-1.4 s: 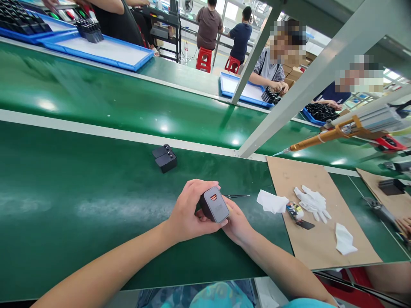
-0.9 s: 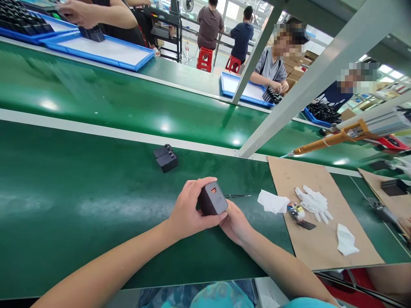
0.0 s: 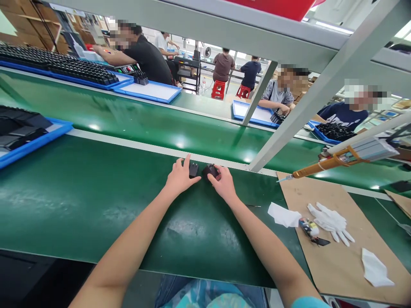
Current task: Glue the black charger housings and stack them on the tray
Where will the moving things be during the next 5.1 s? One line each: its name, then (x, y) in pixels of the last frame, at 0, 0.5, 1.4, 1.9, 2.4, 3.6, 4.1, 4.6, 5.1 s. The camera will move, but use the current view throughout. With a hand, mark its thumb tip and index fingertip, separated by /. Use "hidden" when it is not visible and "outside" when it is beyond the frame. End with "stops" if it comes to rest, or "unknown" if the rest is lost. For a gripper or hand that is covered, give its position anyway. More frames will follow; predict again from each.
black USB charger: (211, 173) (204, 171) stops
black tweezers: (253, 206) (253, 206) (241, 196) (234, 190) (217, 155) (207, 164) (205, 164) (209, 162) (205, 164)
left hand: (199, 175)/(190, 157) (200, 177)/(200, 164) stops
right hand: (209, 176)/(212, 167) (207, 177)/(206, 170) (224, 188)/(218, 186) (238, 197)/(234, 195) (213, 158)/(210, 150) (201, 165)/(199, 165) (199, 165)/(198, 165) (202, 162)/(202, 167) (198, 165)/(199, 167)

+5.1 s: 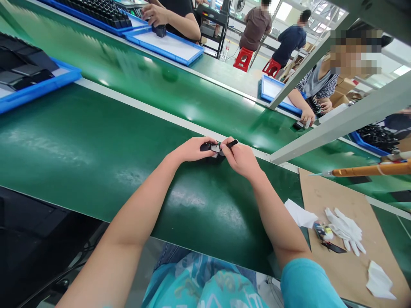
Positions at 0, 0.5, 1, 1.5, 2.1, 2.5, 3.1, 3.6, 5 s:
black tweezers: (229, 145) (227, 150) (218, 148) (211, 148) (215, 154) (246, 172) (246, 183) (249, 186) (249, 186)
left hand: (214, 153)/(217, 145) (214, 151)/(218, 145) (215, 160)/(216, 148) (214, 160)/(217, 150) (214, 161)/(217, 148) (219, 155)/(221, 139) (218, 149)/(221, 143) (216, 162)/(221, 142) (193, 133)/(191, 118)
right hand: (222, 145)/(221, 148) (221, 152)/(221, 154) (216, 151)/(218, 150) (212, 151)/(218, 150) (213, 155)/(216, 156) (243, 175)/(237, 172) (243, 176)/(233, 169) (216, 167)/(217, 144) (255, 135)/(257, 131)

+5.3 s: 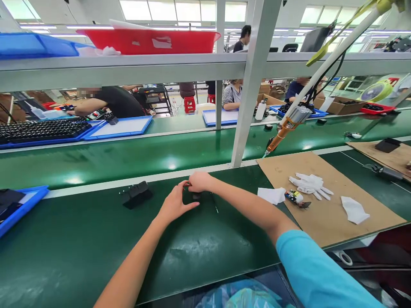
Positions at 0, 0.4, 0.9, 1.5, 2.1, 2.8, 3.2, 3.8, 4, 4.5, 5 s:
gold glue dispenser: (286, 127) (286, 127) (282, 135) (242, 140) (248, 145) (247, 146) (247, 145) (248, 148) (247, 148) (246, 150) (247, 153)
black USB charger: (195, 193) (193, 193) (194, 195) (196, 199) (199, 203) (200, 202) (201, 202) (197, 199) (197, 199) (203, 200) (206, 200)
left hand: (197, 201)/(189, 181) (196, 199)/(198, 185) (200, 193)/(201, 187) (197, 202)/(196, 184) (194, 195)/(196, 192) (199, 200)/(201, 193) (205, 208)/(203, 200) (201, 202)/(198, 191) (201, 202)/(197, 192) (206, 204)/(204, 191) (209, 205)/(206, 191)
right hand: (187, 189)/(192, 188) (300, 142)/(311, 134) (271, 145)/(274, 138) (217, 155)/(217, 147) (222, 156)/(224, 150) (222, 158)/(223, 153) (225, 159)/(224, 155) (226, 162)/(223, 163) (227, 163)/(223, 160) (227, 166)/(223, 159) (236, 169)/(223, 160)

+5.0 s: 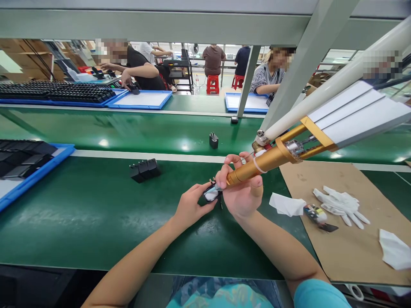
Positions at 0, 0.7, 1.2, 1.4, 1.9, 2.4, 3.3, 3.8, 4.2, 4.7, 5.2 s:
gold glue dispenser: (277, 156) (277, 144) stops
black USB charger: (211, 194) (201, 186) (203, 190) (205, 193) (200, 183) (205, 184) (183, 179) (184, 178) (154, 159) (162, 164) (162, 164)
black USB charger: (214, 140) (214, 140) (214, 140) (214, 140) (214, 140) (214, 140) (214, 140) (214, 140) (214, 140) (130, 123) (185, 151)
left hand: (213, 199)/(213, 185) (203, 183)/(204, 177) (209, 200)/(209, 182) (210, 199)/(212, 183) (198, 179)/(202, 171) (207, 185)/(207, 179) (179, 167)/(188, 165) (181, 170)/(185, 164) (175, 157)/(171, 153) (138, 134)/(129, 131) (188, 165)/(188, 156)
right hand: (258, 176)/(241, 158) (265, 158)/(248, 146) (265, 155)/(250, 145) (265, 155)/(250, 144) (264, 155)/(250, 145) (262, 156)/(250, 145) (258, 154)/(252, 143) (257, 154)/(251, 143) (257, 154)/(252, 143) (258, 154)/(252, 141) (253, 154)/(251, 143)

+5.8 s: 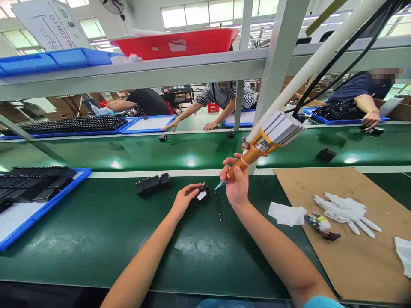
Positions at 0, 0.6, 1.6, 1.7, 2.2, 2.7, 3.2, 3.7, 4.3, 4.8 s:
gold glue dispenser: (253, 153) (251, 157) (250, 160) (250, 161) (250, 160) (252, 155) (252, 154) (252, 155) (254, 153) (255, 153)
black USB charger: (201, 193) (203, 192) (206, 196) (207, 197) (203, 195) (203, 189) (209, 192) (196, 192) (189, 190) (169, 174)
left hand: (200, 189)/(201, 185) (209, 203)/(205, 193) (215, 205)/(211, 193) (215, 206)/(212, 194) (209, 203)/(207, 191) (206, 190)/(208, 185) (210, 199)/(210, 191) (191, 183)/(195, 183) (188, 186)/(190, 185) (181, 172)/(178, 169)
right hand: (236, 165)/(236, 157) (233, 169)/(231, 161) (233, 175)/(228, 164) (231, 178)/(226, 168) (249, 173)/(231, 161) (250, 166)/(237, 157) (249, 165)/(237, 157) (250, 165)/(237, 156) (239, 165)/(237, 155) (239, 165)/(237, 155)

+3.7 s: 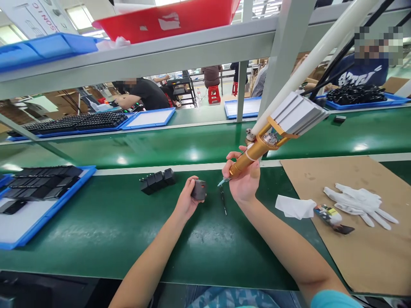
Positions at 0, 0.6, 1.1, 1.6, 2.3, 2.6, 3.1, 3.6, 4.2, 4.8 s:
black USB charger: (198, 191) (192, 190) (171, 171) stops
black USB charger: hidden hidden (232, 148) (232, 148) (232, 148) (219, 146) (214, 184) (210, 189) (215, 191) (209, 186)
left hand: (194, 179)/(198, 178) (191, 182)/(193, 181) (183, 168)/(180, 164) (175, 172)/(160, 170) (184, 162)/(176, 150) (222, 153)/(214, 143) (210, 196)/(214, 179) (213, 197)/(213, 181) (217, 201)/(214, 188) (214, 195)/(209, 185)
right hand: (256, 159)/(242, 150) (244, 160)/(242, 149) (244, 159)/(242, 148) (243, 159)/(242, 148) (243, 157)/(246, 149) (244, 156)/(247, 149) (241, 158)/(246, 151) (242, 157)/(247, 146) (240, 159)/(244, 148) (239, 163)/(238, 158)

